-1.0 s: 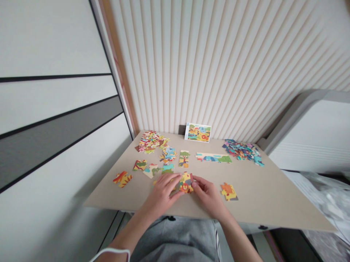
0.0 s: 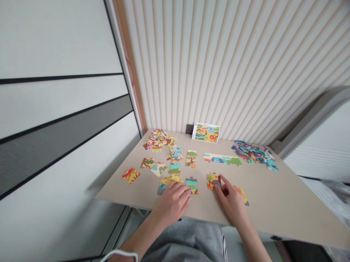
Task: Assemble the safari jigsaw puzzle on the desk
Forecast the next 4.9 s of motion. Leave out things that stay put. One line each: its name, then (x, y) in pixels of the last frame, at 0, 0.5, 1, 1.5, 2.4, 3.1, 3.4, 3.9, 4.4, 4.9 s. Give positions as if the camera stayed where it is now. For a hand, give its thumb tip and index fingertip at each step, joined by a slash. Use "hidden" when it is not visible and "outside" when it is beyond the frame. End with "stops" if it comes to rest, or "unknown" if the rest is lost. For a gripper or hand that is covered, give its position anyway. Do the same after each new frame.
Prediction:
lion face puzzle piece: (214, 181) (213, 182) (214, 184) (214, 183) (213, 183) (213, 184) (213, 184) (213, 184) (213, 184) (199, 189)
yellow puzzle piece with green patch: (174, 180) (174, 180) (174, 180) (175, 183) (155, 179) (154, 178) (154, 177) (154, 177) (154, 179) (161, 176)
green, yellow and blue puzzle piece: hidden hidden hidden hidden (170, 184) (172, 185) (174, 191) (174, 192) stops
left hand: (189, 197)/(194, 194) (171, 194)/(176, 187) (161, 191)/(167, 183) (172, 193)/(174, 179) (157, 185)/(157, 173) (170, 191)/(171, 177) (174, 198)/(172, 182) (174, 202)/(171, 191) (155, 185)/(150, 172) (160, 183)/(157, 170)
right hand: (218, 186)/(219, 176) (217, 187)/(217, 179) (216, 188)/(215, 182) (216, 188)/(215, 183) (216, 188)/(215, 183) (217, 189)/(215, 184) (217, 188)/(214, 184) (217, 188)/(215, 184) (217, 189)/(215, 184) (205, 192)/(202, 187)

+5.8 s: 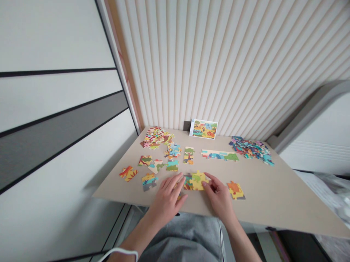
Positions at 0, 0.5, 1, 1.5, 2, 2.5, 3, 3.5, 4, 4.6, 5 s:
lion face puzzle piece: hidden hidden hidden hidden (173, 191) (173, 191) (169, 186) (162, 183) stops
yellow puzzle piece with green patch: (199, 180) (204, 182) (204, 183) (204, 182) (205, 182) (204, 182) (204, 183) (204, 183) (185, 192) (173, 189) (173, 189)
turquoise and green puzzle piece: (172, 166) (172, 166) (172, 166) (172, 166) (172, 166) (172, 166) (172, 166) (172, 166) (173, 165) (186, 169) (210, 177)
left hand: (185, 195)/(188, 180) (185, 196)/(191, 189) (185, 196)/(191, 189) (184, 197)/(190, 190) (165, 199)/(164, 183) (167, 200)/(171, 189) (165, 194)/(169, 181) (170, 173)/(173, 162) (173, 170)/(175, 158) (185, 176)/(187, 159) (193, 199)/(193, 188)
right hand: (204, 182)/(204, 176) (209, 183)/(208, 178) (210, 184)/(210, 181) (210, 184)/(210, 181) (211, 184)/(211, 180) (210, 184)/(210, 181) (210, 184)/(210, 181) (210, 184)/(210, 181) (193, 190)/(191, 187) (194, 174)/(192, 168) (215, 178)/(218, 170)

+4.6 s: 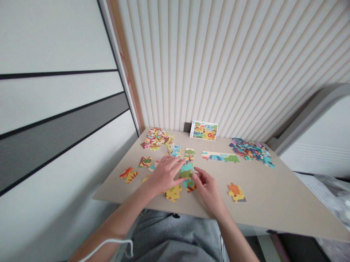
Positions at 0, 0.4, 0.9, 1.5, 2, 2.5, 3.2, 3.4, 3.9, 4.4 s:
turquoise and green puzzle piece: (186, 170) (211, 178) (208, 188) (206, 188) stops
left hand: (186, 178)/(188, 161) (194, 201)/(194, 189) (188, 201)/(196, 193) (186, 202)/(196, 193) (186, 202)/(196, 194) (175, 174)/(177, 165) (168, 160)/(167, 155) (166, 163)/(164, 158) (164, 159)/(162, 150) (175, 154)/(175, 145)
right hand: (194, 176)/(193, 170) (216, 180)/(218, 172) (214, 189)/(213, 181) (210, 191)/(211, 182) (208, 191)/(209, 182) (210, 183)/(207, 177) (176, 157)/(172, 151) (176, 157)/(173, 150) (177, 158)/(175, 147) (202, 159)/(200, 152)

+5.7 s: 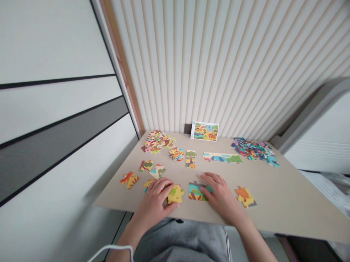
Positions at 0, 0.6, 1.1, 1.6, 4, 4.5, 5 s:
right hand: (204, 188)/(200, 177) (206, 191)/(202, 182) (206, 191)/(202, 182) (206, 191)/(202, 182) (250, 194)/(251, 188) (249, 196)/(251, 186) (244, 196)/(248, 186)

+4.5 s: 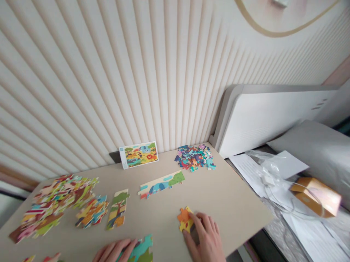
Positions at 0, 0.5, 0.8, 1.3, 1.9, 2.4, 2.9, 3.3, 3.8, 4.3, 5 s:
right hand: (188, 232)/(189, 215) (182, 236)/(186, 216) (179, 237)/(181, 214) (182, 238)/(188, 220) (175, 192)/(174, 183) (173, 192)/(173, 182) (178, 193)/(177, 182) (187, 227)/(185, 218) (187, 227)/(185, 218) (189, 224)/(188, 216) (190, 225)/(189, 217)

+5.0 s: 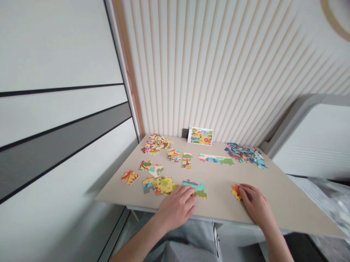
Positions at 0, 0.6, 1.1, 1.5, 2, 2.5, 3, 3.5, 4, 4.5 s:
orange and yellow striped puzzle piece: (130, 177) (130, 177) (132, 178) (133, 175) (175, 187) (184, 189) (184, 188) (185, 190) stops
left hand: (195, 208)/(199, 199) (134, 178)/(132, 168) (134, 180)/(132, 169) (141, 174)/(135, 166) (177, 184)/(175, 186) (181, 193)/(181, 188) (177, 187)/(180, 180) (180, 193)/(183, 180) (181, 196)/(184, 181) (182, 197)/(183, 187)
right hand: (241, 191)/(238, 189) (240, 193)/(239, 189) (241, 192)/(239, 189) (242, 192)/(240, 187) (188, 192)/(184, 184) (190, 191)/(189, 193) (191, 188)/(191, 197) (193, 188)/(192, 195) (194, 186)/(192, 192) (195, 185)/(191, 187)

